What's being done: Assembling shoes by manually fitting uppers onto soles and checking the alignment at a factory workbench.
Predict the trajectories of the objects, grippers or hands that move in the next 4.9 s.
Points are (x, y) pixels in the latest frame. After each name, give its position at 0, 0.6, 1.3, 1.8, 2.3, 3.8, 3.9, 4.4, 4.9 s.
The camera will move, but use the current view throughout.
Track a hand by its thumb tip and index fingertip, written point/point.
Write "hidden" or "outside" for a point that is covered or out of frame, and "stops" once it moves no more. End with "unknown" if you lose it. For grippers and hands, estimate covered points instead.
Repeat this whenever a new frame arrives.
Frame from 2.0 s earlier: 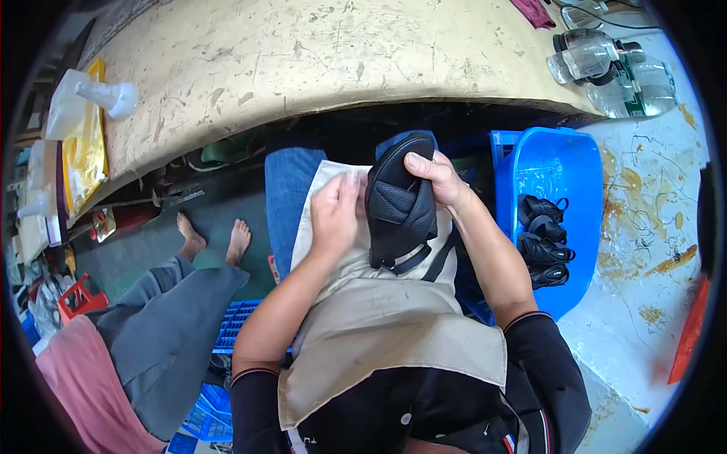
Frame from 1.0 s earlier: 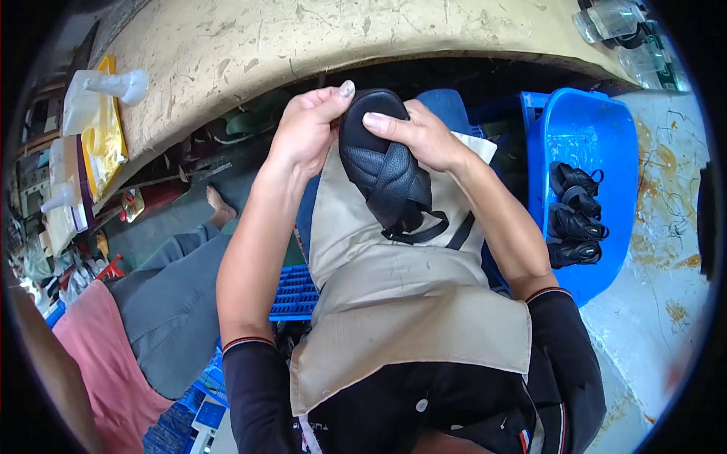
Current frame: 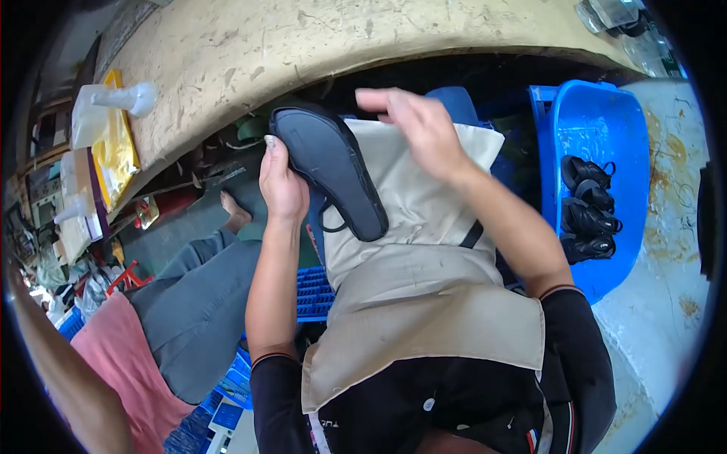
black cross-strap sandal with black sole: (331, 168) (325, 177) (337, 200) (256, 130) (380, 180) (449, 150) (450, 152) (449, 167) (372, 241)
left hand: (272, 141)/(301, 128) (267, 157)/(298, 146) (301, 180)/(315, 193) (188, 178)/(197, 162) (265, 151)/(299, 131) (429, 194)/(414, 162) (433, 193)/(420, 165) (435, 201)/(432, 181) (347, 255)/(339, 244)
right hand: (380, 109)/(354, 109) (360, 181)/(353, 153) (318, 160)/(289, 146) (421, 98)/(373, 105) (361, 72)/(373, 111) (482, 118)/(475, 100) (476, 135)/(479, 106) (468, 143)/(474, 124) (482, 83)/(456, 94)

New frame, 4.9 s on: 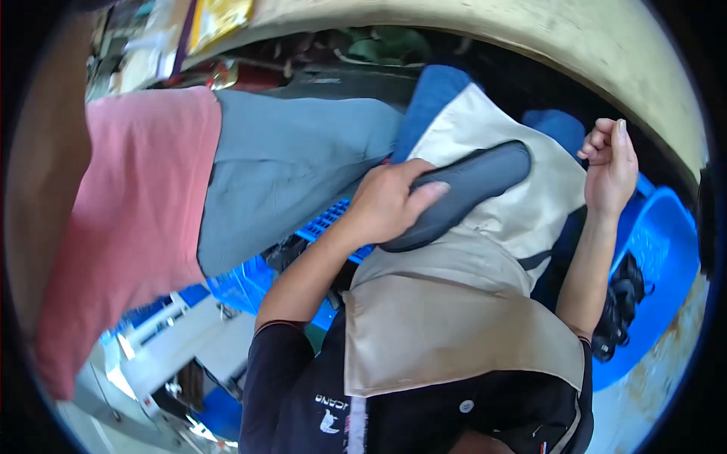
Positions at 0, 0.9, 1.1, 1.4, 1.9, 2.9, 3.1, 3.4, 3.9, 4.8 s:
black sandal upper with white underside: (605, 338) (605, 338) (605, 338) (615, 311) (657, 352) (483, 110) (448, 118) (369, 28) hidden (409, 120)
black sandal upper with white underside: (613, 312) (613, 312) (613, 312) (613, 312) (662, 309) (642, 235) stops
left hand: (428, 192)/(423, 179) (387, 199)/(387, 186) (482, 166)/(486, 152) (500, 151)/(509, 136) (576, 179)/(594, 151) (451, 80)/(449, 68) (411, 87)/(404, 72) (353, 41)/(337, 4) (480, 5)/outside (361, 111)/(378, 68)
right hand: (617, 125)/(593, 119) (525, 140)/(522, 144) (605, 200)/(604, 199) (619, 310)/(626, 314) (663, 359)/(661, 349) unknown

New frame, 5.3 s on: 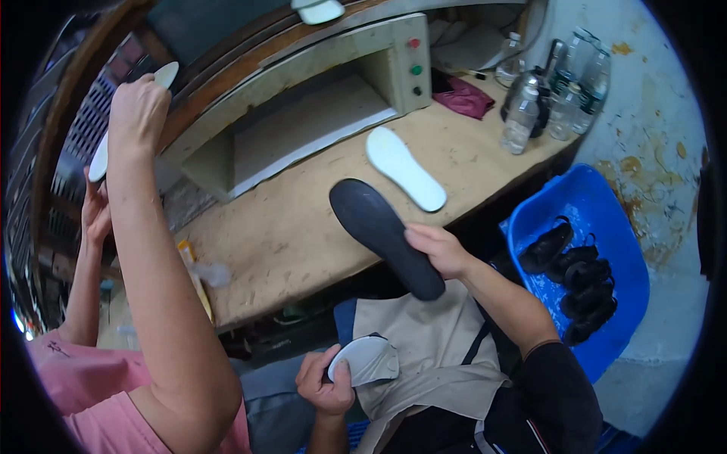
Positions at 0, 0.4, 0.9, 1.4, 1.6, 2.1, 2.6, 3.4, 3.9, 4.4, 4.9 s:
black sandal upper with white underside: (365, 361) (411, 311) (400, 306) (395, 303) (393, 307) (393, 305) (397, 316) (380, 327) (378, 337) (377, 336) (380, 320)
black sole with white inner face: (386, 237) (477, 259) (448, 300) (423, 302) (415, 306) (407, 304) (398, 331) (399, 323) (392, 328) (389, 328) (398, 316)
left hand: (345, 365)/(340, 349) (370, 309)/(360, 289) (353, 293)/(373, 281) (353, 294)/(371, 283) (353, 296)/(372, 286) (355, 298)/(371, 289) (371, 322)/(386, 309) (338, 320)/(356, 306) (345, 316)/(357, 310) (348, 317)/(359, 314) (366, 305)/(378, 303)
right hand: (405, 238)/(388, 238) (500, 268)/(481, 255) (465, 300)/(452, 295) (434, 302)/(440, 305) (427, 305)/(433, 307) (421, 306)/(430, 304) (416, 336)/(425, 327) (404, 322)/(387, 309) (397, 330)/(384, 302) (396, 334)/(383, 301) (398, 327)/(390, 285)

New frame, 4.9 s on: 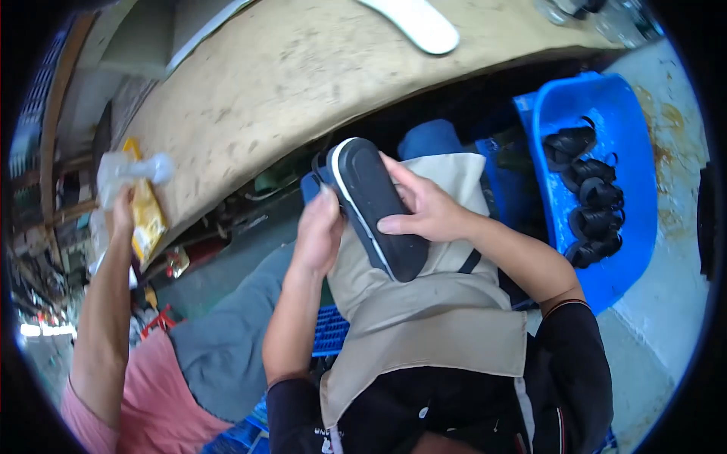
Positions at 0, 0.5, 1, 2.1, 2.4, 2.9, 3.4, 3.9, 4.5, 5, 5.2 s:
black sandal upper with white underside: (354, 213) (378, 209) (382, 200) (378, 218) (378, 222) (362, 224) (337, 217) (304, 207) (365, 225) (375, 230) (370, 230)
black sole with white inner face: (382, 209) (399, 204) (405, 199) (359, 218) (360, 223) (346, 225) (325, 220) (295, 214) (358, 218) (373, 232) (369, 233)
left hand: (335, 190)/(353, 185) (373, 207)/(382, 194) (382, 210)/(376, 179) (353, 204)/(360, 191) (352, 200)/(357, 190) (338, 217)/(340, 199) unknown
right hand: (382, 226)/(373, 160) (400, 224)/(395, 159) (400, 224)/(408, 149) (377, 191)/(372, 190) (387, 249)/(388, 245) (377, 180)/(381, 172) (379, 217)/(391, 216) (438, 134)/(429, 113) (358, 182)/(346, 161) (362, 169)/(368, 191) (353, 168)/(368, 184)

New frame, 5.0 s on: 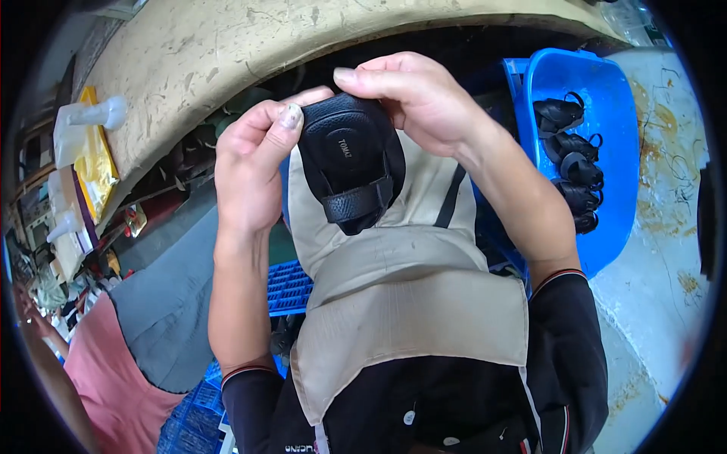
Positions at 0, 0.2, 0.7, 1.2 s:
black sandal upper with white underside: (351, 162) (344, 164) (335, 170) (329, 176)
black sole with white inner face: (349, 166) (341, 169) (332, 174) (326, 180)
left hand: (292, 115)/(307, 116) (282, 113)/(298, 123) (288, 114)/(301, 110) (266, 138)/(281, 128)
right hand: (340, 81)/(345, 111) (328, 81)/(344, 106) (284, 87)/(338, 115) (292, 104)/(336, 136)

